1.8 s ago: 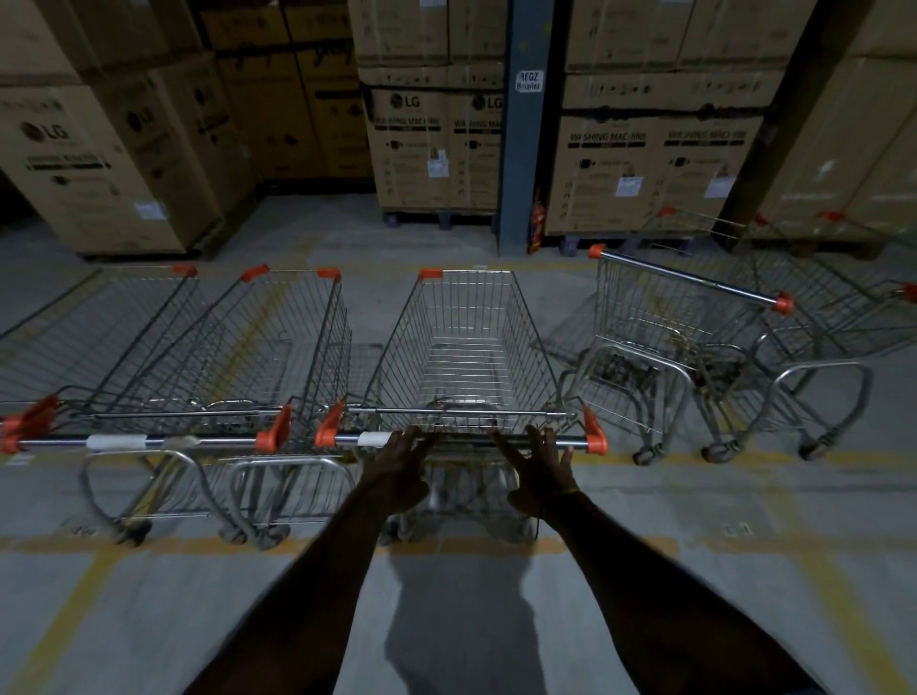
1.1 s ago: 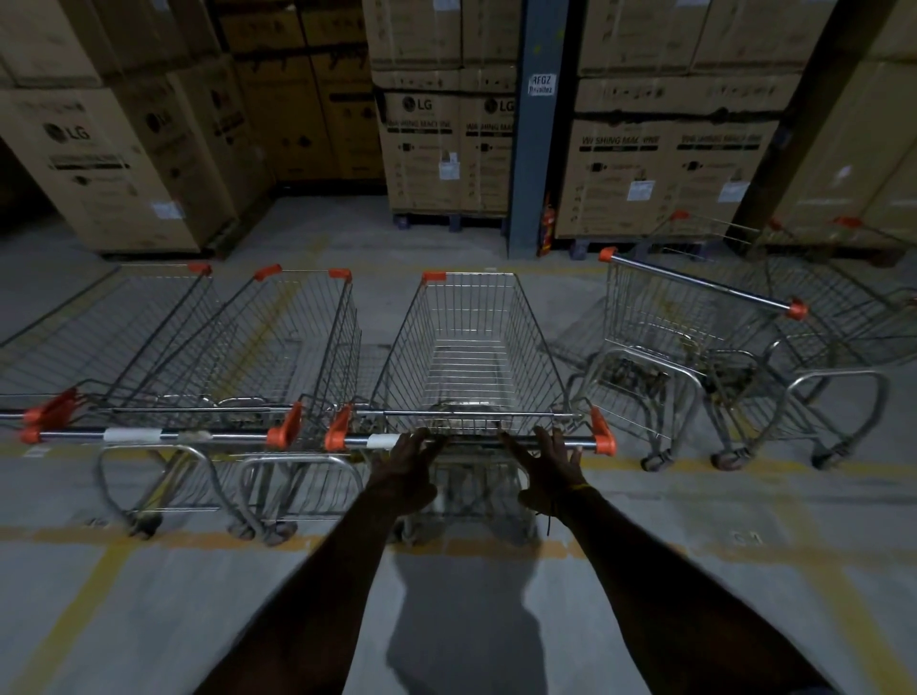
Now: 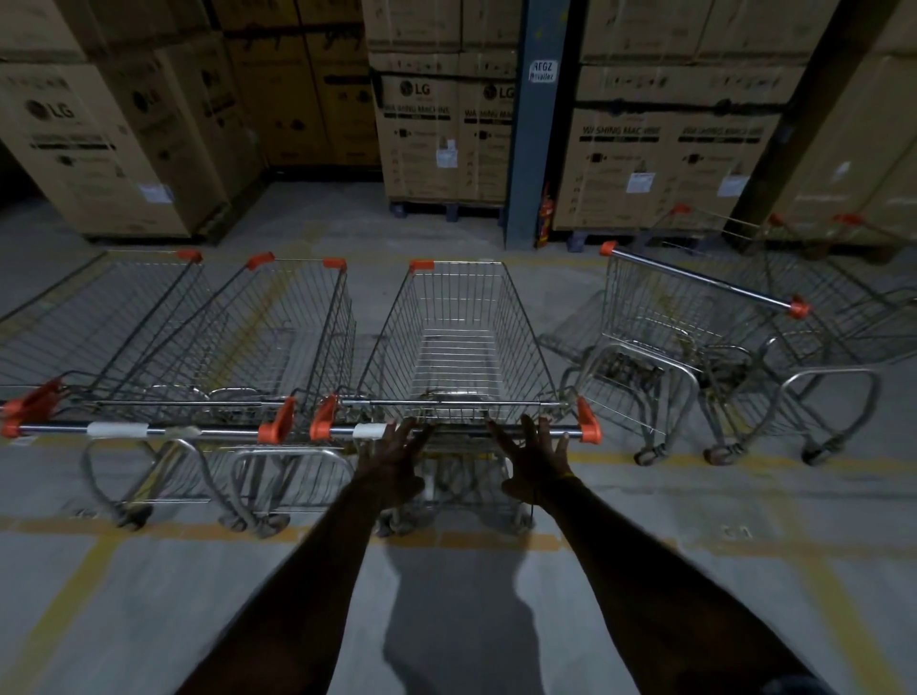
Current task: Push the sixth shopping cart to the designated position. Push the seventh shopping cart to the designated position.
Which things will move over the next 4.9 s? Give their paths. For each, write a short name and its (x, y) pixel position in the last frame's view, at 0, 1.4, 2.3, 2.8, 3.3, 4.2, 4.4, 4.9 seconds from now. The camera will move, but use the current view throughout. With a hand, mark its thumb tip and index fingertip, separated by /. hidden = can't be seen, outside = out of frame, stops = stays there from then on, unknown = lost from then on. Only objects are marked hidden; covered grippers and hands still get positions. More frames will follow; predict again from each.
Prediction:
wire shopping cart with orange corners: (456, 355) (405, 364) stops
wire shopping cart with orange corners: (688, 305) (688, 305) (697, 258) (683, 232) (655, 219) (648, 258) (657, 266) (688, 299)
left hand: (417, 484)/(434, 418) (700, 373)/(692, 336) (680, 291)/(682, 266) (673, 250)/(668, 239) (661, 239)/(649, 221) (666, 311)/(652, 273) (685, 323)/(662, 288) (723, 376)/(697, 333)
right hand: (506, 482)/(491, 415) (742, 390)/(750, 354) (726, 322)/(740, 275) (730, 280)/(735, 242) (710, 259)/(703, 227) (733, 312)/(722, 274) (754, 325)/(738, 288) (804, 374)/(794, 329)

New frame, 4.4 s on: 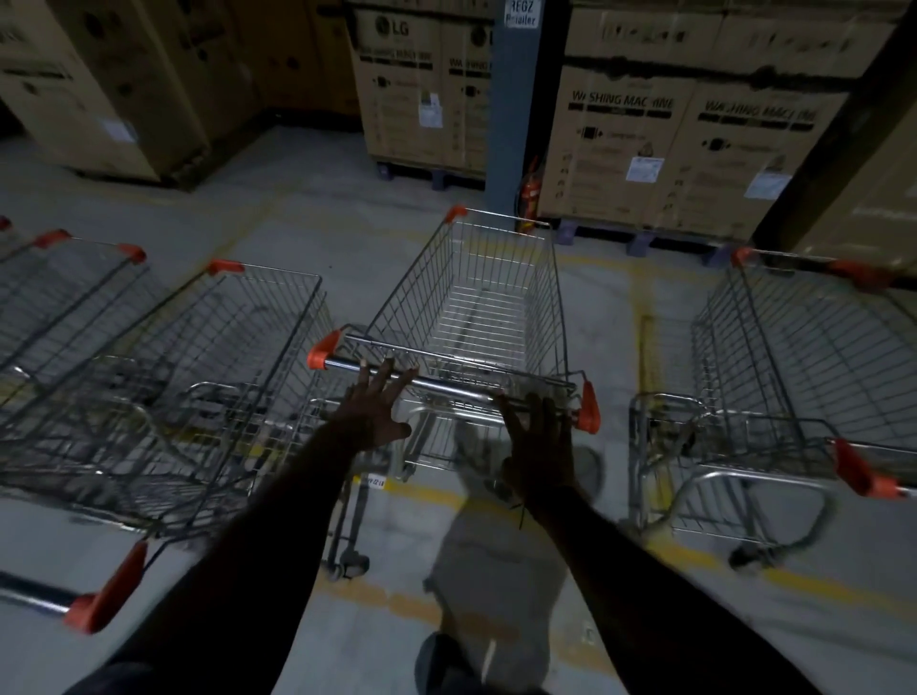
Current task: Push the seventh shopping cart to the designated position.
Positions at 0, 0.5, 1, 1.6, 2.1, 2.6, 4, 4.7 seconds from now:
wire shopping cart with orange corners: (477, 318) (473, 436) (423, 562) outside outside outside outside outside
left hand: (408, 432)/(412, 367) (385, 544)/(392, 459) (331, 645)/(357, 550) outside/(296, 649) outside/(290, 665) outside/(300, 655) outside/(280, 662) outside/(274, 668)
right hand: (515, 453)/(504, 392) (501, 572)/(508, 497) outside/(483, 608) outside outside outside outside outside

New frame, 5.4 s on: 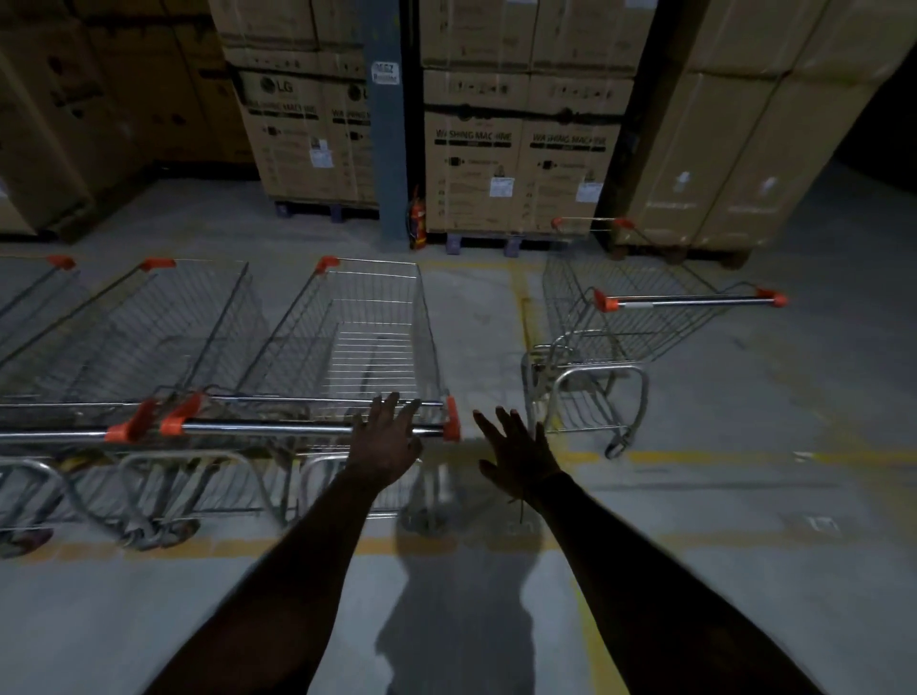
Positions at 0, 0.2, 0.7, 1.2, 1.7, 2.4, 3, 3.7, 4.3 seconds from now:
wire shopping cart with orange corners: (344, 355) (323, 364) stops
wire shopping cart with orange corners: (623, 294) (623, 294) (623, 294) (623, 294) (611, 293) (595, 266) (565, 240) (519, 242) (528, 267)
left hand: (420, 438)/(415, 398) (524, 433)/(509, 392) (633, 409)/(630, 367) (673, 343)/(674, 307) (675, 332)/(660, 306) (624, 277)/(605, 260) (570, 237)/(563, 224) (537, 250)/(518, 242) (545, 289)/(540, 264)
right hand: (480, 458)/(481, 406) (564, 450)/(567, 403) (658, 423)/(662, 384) (697, 341)/(703, 309) (699, 322)/(706, 289) (672, 285)/(662, 256) (610, 246)/(607, 218) (583, 243)/(575, 219) (611, 289)/(598, 256)

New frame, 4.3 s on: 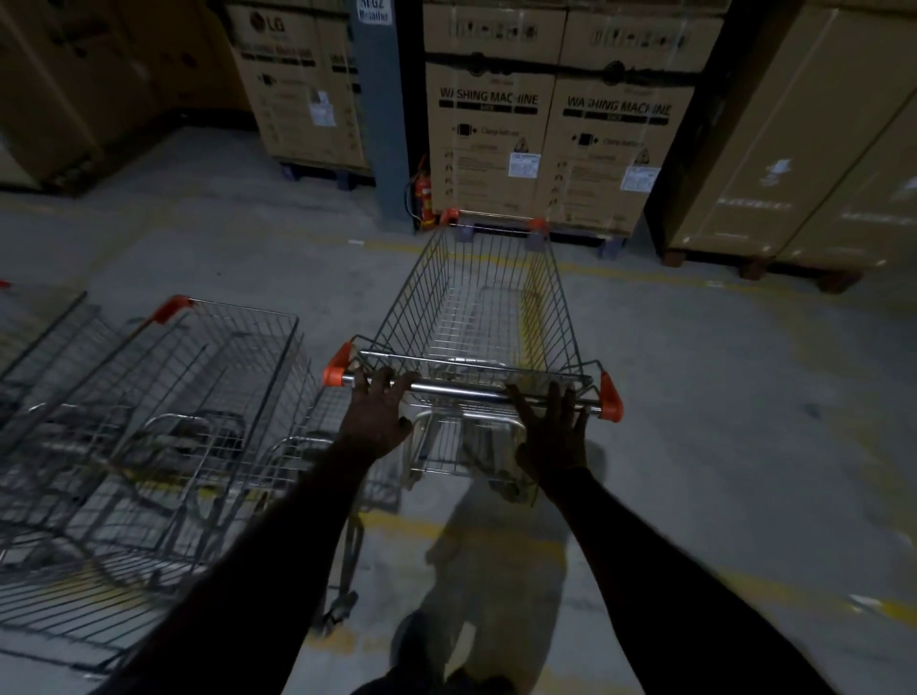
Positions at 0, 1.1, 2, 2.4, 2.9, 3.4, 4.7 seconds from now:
wire shopping cart with orange corners: (484, 315) (443, 418) (435, 501) (429, 521) (427, 547) (426, 564) (427, 563)
left hand: (407, 431)/(414, 379) (301, 621)/(319, 538) outside outside outside outside outside
right hand: (528, 438)/(513, 379) (459, 675)/(443, 579) outside outside outside outside outside

